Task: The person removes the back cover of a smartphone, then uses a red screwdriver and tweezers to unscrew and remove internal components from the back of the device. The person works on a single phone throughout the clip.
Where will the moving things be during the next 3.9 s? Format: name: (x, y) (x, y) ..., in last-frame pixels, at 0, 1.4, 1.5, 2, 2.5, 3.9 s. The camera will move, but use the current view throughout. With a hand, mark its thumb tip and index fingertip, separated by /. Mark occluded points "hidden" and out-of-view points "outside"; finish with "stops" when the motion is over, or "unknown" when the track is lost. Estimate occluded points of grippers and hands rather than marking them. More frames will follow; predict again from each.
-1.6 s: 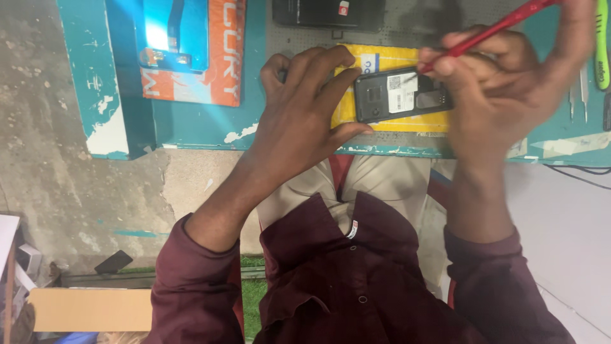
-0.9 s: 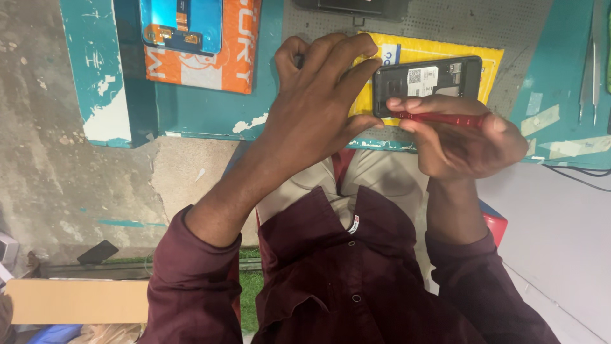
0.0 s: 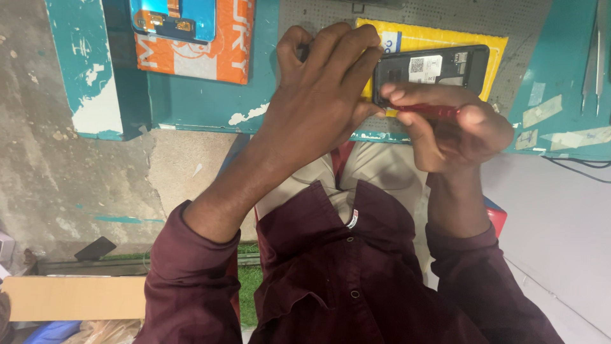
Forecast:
red screwdriver: (427, 111) (416, 116) (411, 120) (416, 106) (411, 116) (431, 89)
black phone with open back: (432, 73) (428, 63) (428, 63) (427, 62) (428, 63) (422, 57)
left hand: (377, 116)/(375, 51) (378, 126)/(395, 52) (376, 123)/(397, 51) (377, 119)/(394, 51) (378, 120)/(396, 50) (370, 100)/(382, 58)
right hand: (400, 112)/(470, 100) (411, 103)/(439, 118) (393, 112)/(437, 119) (403, 101)/(450, 99) (398, 106)/(442, 110) (391, 96)/(477, 84)

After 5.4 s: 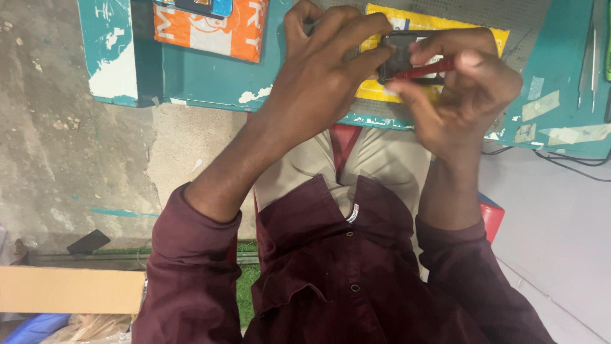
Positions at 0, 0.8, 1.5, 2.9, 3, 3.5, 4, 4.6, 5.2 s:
red screwdriver: (427, 69) (425, 72) (484, 64) (440, 79) (439, 78) (431, 78) (420, 69) (405, 80) (520, 51)
left hand: (361, 72)/(380, 55) (376, 81)/(369, 81) (369, 78)/(364, 65) (369, 89)/(383, 54) (368, 88)/(382, 54) (372, 86)/(381, 60) (371, 87)/(375, 74) (376, 85)/(373, 70) (373, 67)/(368, 57)
right hand: (394, 84)/(463, 59) (400, 78)/(464, 62) (440, 72)/(551, 64) (409, 79)/(499, 73) (408, 78)/(495, 71) (413, 77)/(479, 73) (403, 75)/(459, 58) (382, 83)/(429, 72) (488, 55)/(604, 45)

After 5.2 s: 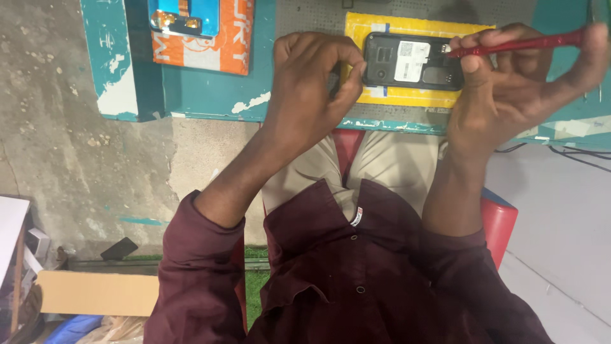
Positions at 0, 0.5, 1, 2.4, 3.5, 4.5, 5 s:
red screwdriver: (511, 46) (508, 24) (514, 34) (450, 56) (430, 51) (416, 22) (418, 18)
yellow padded envelope: (417, 29) (417, 29) (417, 29) (421, 26) (419, 23) (397, 25) (389, 24)
left hand: (361, 72)/(354, 63) (344, 6)/(337, 3) outside (384, 109)/outside (385, 101)/outside stops
right hand: (479, 52)/(596, 34) (486, 37)/(605, 10) (490, 38)/outside (421, 60)/(521, 39) (413, 54)/(488, 29) (381, 43)/outside (379, 43)/outside

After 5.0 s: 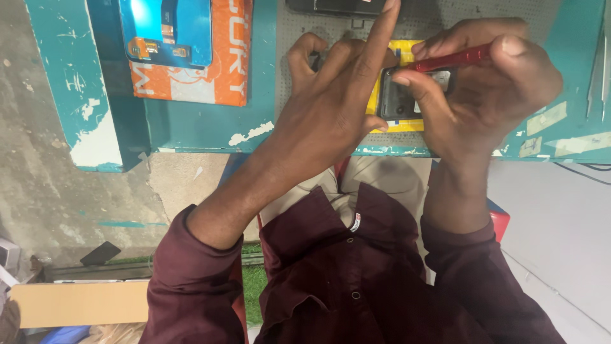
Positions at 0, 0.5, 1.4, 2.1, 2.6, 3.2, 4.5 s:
red screwdriver: (446, 60) (448, 54) (535, 44) (527, 85) (521, 79) (521, 69) (501, 61)
yellow padded envelope: (406, 53) (403, 51) (427, 53) (441, 53) stops
left hand: (392, 127)/outside (391, 128)/outside (390, 130)/(389, 2) (383, 131)/(386, 19) (385, 130)/(385, 17) (384, 129)/(385, 13) (392, 132)/(395, 17)
right hand: (394, 73)/(508, 44) (395, 71)/(514, 35) (483, 53)/outside (488, 76)/(609, 85) (483, 70)/(603, 75) (495, 64)/(604, 56) (485, 56)/(543, 40)

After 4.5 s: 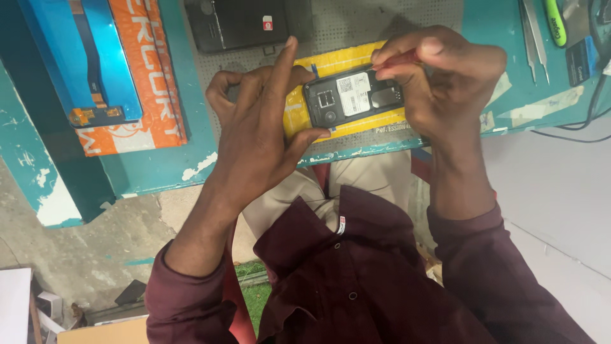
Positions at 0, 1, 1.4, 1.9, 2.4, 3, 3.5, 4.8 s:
left hand: (332, 139)/(287, 44) (331, 135)/(288, 56) (331, 133)/(288, 58) (328, 134)/(290, 59) (327, 132)/(291, 59) (326, 132)/(294, 56) (327, 131)/(294, 55) (326, 132)/(291, 62)
right hand: (394, 55)/(420, 37) (382, 71)/(443, 52) (388, 52)/(450, 38) (375, 61)/(447, 27) (392, 68)/(446, 44) (389, 55)/(444, 39) (379, 78)/(442, 55) (381, 58)/(411, 37)

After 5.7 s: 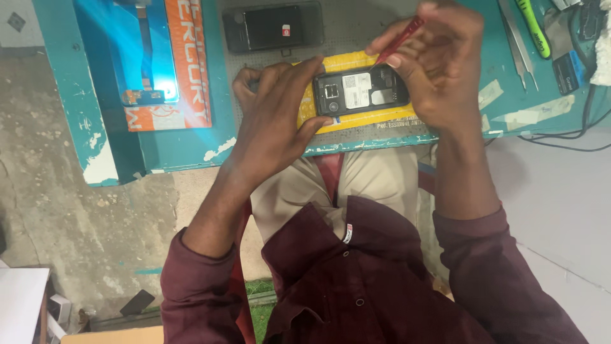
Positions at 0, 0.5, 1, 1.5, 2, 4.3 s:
red screwdriver: (397, 41) (400, 35) (399, 39) (399, 48) (400, 47) (449, 34)
black phone with open back: (361, 90) (373, 90) (372, 89) (373, 90) (374, 91) (360, 87)
left hand: (332, 124)/(316, 55) (370, 72)/(368, 55) (368, 75)/(364, 63) (361, 75)/(365, 63) (368, 73)/(367, 65) unknown
right hand: (383, 58)/(424, 18) (384, 51)/(425, 5) (383, 54)/(426, 10) (377, 64)/(434, 27) (378, 61)/(427, 26) (469, 30)/(583, 1)

